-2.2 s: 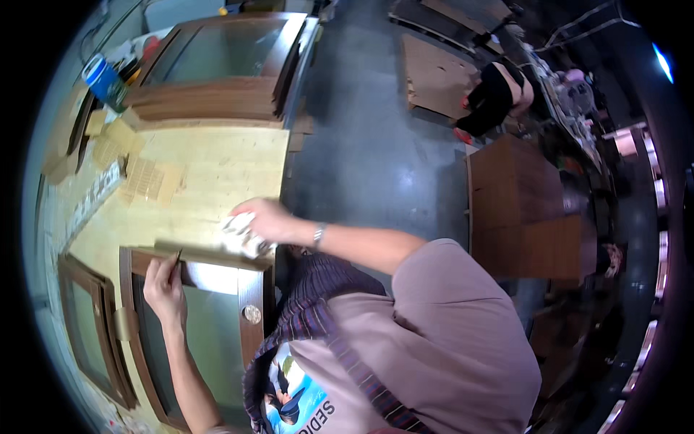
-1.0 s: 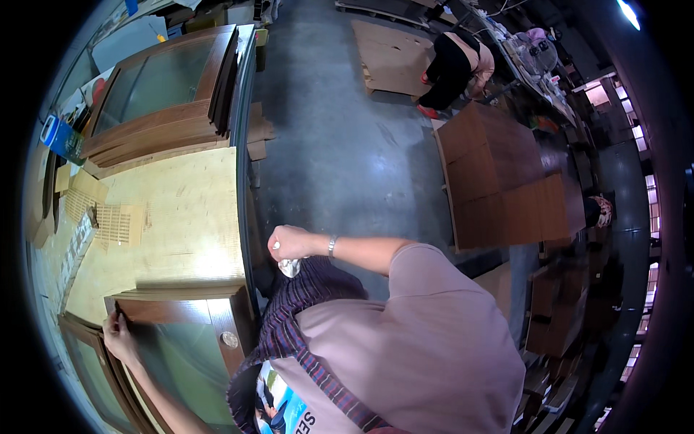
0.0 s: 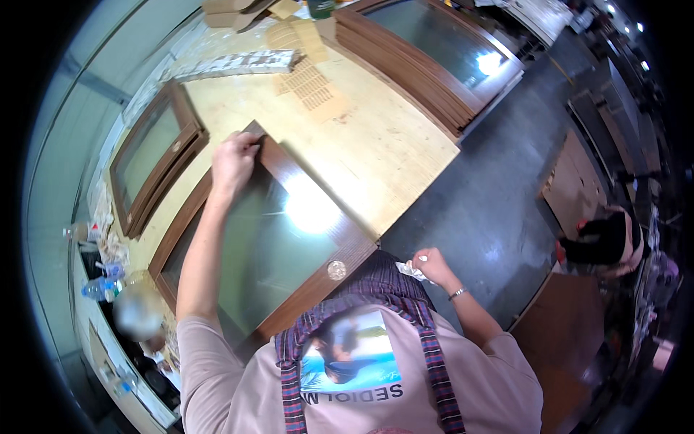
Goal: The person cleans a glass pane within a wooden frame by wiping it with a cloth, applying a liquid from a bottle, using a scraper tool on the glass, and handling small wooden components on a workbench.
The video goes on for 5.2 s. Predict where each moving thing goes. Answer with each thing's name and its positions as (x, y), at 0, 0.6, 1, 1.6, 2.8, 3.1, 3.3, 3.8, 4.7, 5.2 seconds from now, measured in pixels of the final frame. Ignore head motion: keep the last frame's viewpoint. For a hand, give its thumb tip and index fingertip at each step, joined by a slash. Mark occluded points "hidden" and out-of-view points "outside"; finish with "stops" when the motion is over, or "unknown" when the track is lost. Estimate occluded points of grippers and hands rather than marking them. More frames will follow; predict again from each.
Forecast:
wooden-framed glass cabinet door: (260, 247) (260, 247) (260, 247) (246, 255) (253, 254) (247, 260) (251, 260) (252, 257) stops
white cloth rag: (412, 268) (412, 263) (425, 244) (338, 196) (327, 200) (352, 193) (357, 187) (353, 182) (350, 179) (353, 173)
thin metal scraper blade: (258, 139) (255, 145) (247, 152) (237, 163) (172, 262) (164, 280) (163, 278) (157, 262) (152, 330) (161, 322)
left hand: (254, 145)/(255, 138) (257, 153)/(261, 147) (311, 210)/(321, 201) (245, 160)/(241, 155) (155, 243)/(155, 242) (168, 277)/(166, 272) (170, 272)/(168, 267) (168, 250)/(166, 247) (180, 301)/(181, 295) (248, 378)/(251, 375)
right hand: (414, 264)/(412, 267) (414, 256)/(413, 260) (426, 229)/(426, 235) (309, 193)/(310, 169) (302, 207)/(299, 189) (327, 195)/(328, 164) (331, 190)/(333, 160) (337, 184)/(338, 156) (333, 181)/(336, 153) (334, 176)/(338, 148)

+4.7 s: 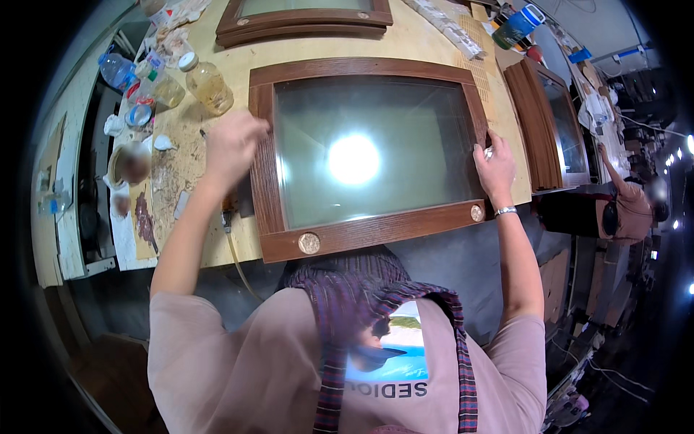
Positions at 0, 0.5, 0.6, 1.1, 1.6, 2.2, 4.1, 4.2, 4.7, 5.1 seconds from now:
wooden-framed glass cabinet door: (374, 150) (374, 147) (372, 146) (373, 143) (375, 142) (381, 145) (384, 168) (383, 167) (359, 151) (356, 141)
white cloth rag: (489, 153) (492, 151) (490, 150) (492, 149) (489, 147) (482, 146) (452, 155) stops
thin metal scraper blade: (204, 135) (199, 143) (199, 144) (196, 149) (194, 163) stops
yellow air blow gun: (228, 206) (228, 206) (228, 206) (228, 206) (225, 186) (306, 263) (355, 336) (327, 330) (211, 173) (223, 176)
left hand: (253, 135)/(262, 129) (284, 275)/(298, 270) (265, 258)/(275, 254) (211, 159)/(205, 147) (227, 178)/(209, 163) (259, 237)/(247, 213) (335, 311)/(320, 297) (310, 302)/(294, 289) (225, 168)/(209, 162) (191, 207)/(181, 195)
right hand: (478, 145)/(490, 131) (480, 143)/(492, 129) (480, 143)/(492, 130) (481, 142)/(493, 129) (478, 140)/(491, 128) (470, 140)/(483, 126) (422, 180)/(423, 160) (422, 179)/(423, 161) (416, 177)/(421, 157) (425, 180)/(430, 162)

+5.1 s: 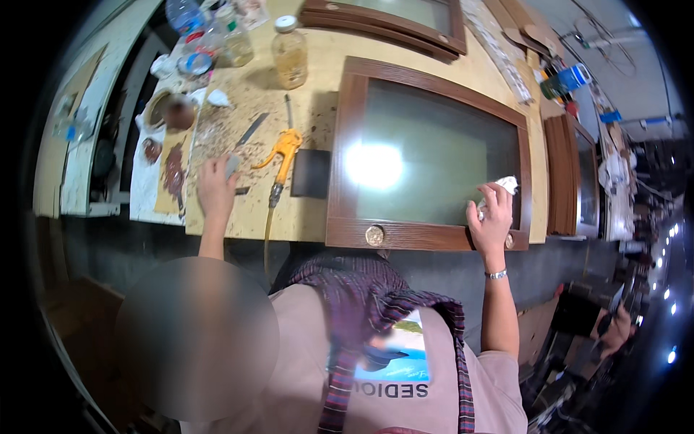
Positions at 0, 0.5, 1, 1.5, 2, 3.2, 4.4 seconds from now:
wooden-framed glass cabinet door: (436, 154) (432, 165) (429, 167) (425, 166) (436, 159) (450, 166) (462, 168)
white cloth rag: (501, 190) (502, 190) (503, 187) (501, 183) (503, 189) (522, 253) (502, 256)
small grey sanding block: (231, 166) (342, 91) (355, 53) (369, 85) (353, 222) (534, 220) (533, 150)
left hand: (233, 173)/(226, 157) (336, 103)/(342, 82) (347, 61)/(355, 46) (354, 98)/(365, 85) (333, 233)/(346, 206) (501, 213)/(513, 200) (506, 143)/(506, 130)
right hand: (473, 203)/(482, 188) (474, 206)/(483, 191) (473, 206)/(482, 190) (470, 202)/(479, 188) (470, 200)/(479, 185) (517, 245)/(527, 239) (499, 246)/(504, 236)

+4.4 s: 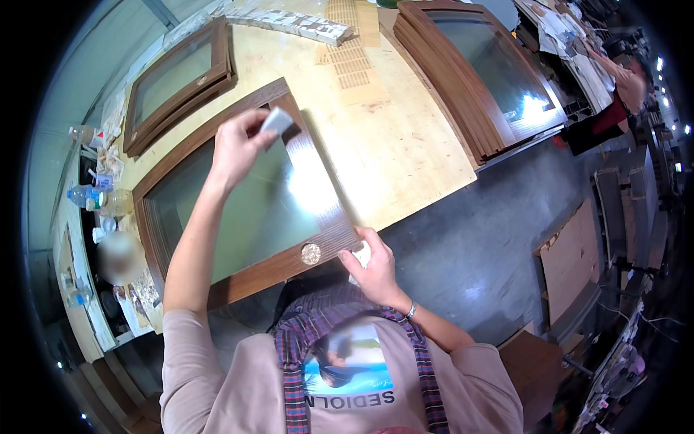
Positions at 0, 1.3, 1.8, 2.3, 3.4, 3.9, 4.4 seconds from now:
wooden-framed glass cabinet door: (241, 202) (215, 220) (215, 220) (215, 220) (235, 209) (229, 213) (228, 212)
white cloth rag: (361, 257) (151, 185) (185, 164) (174, 219) (195, 156) (128, 201) (187, 211)
small grey sanding block: (276, 122) (150, 286) (144, 284) (137, 281) stops
left hand: (271, 133)/(269, 117) (151, 286)/(148, 281) (137, 261)/(133, 254) (185, 241)/(190, 231) (185, 175)/(189, 156) (127, 208)/(127, 203) (197, 245)/(199, 234)
right hand: (340, 251)/(355, 229) (154, 202)/(145, 185) (203, 188)/(186, 177) (247, 154)/(263, 124) (295, 144)/(321, 141) (297, 141)/(327, 137) (296, 139)/(327, 136)

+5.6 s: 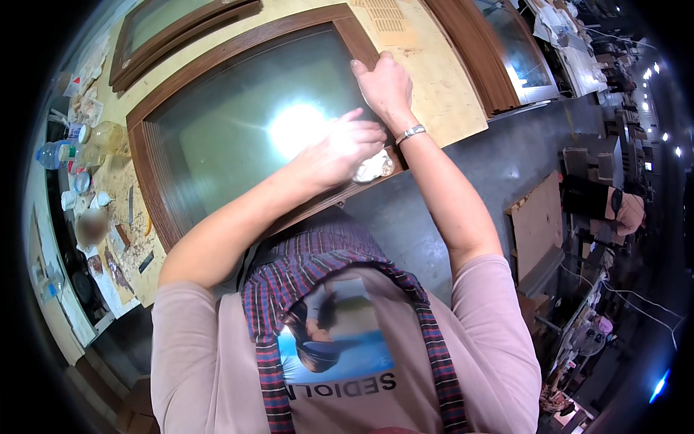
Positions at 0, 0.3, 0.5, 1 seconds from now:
wooden-framed glass cabinet door: (260, 130) (266, 126) (273, 124) (275, 127)
white cloth rag: (372, 165) (332, 173) (314, 47) (178, 111)
left hand: (350, 158)/(375, 149) (328, 160)/(349, 156) (310, 47)/(319, 38) (170, 102)/(183, 87)
right hand: (356, 65)/(381, 68) (372, 55)/(382, 71) (382, 49)/(380, 73) (375, 52)/(378, 72)

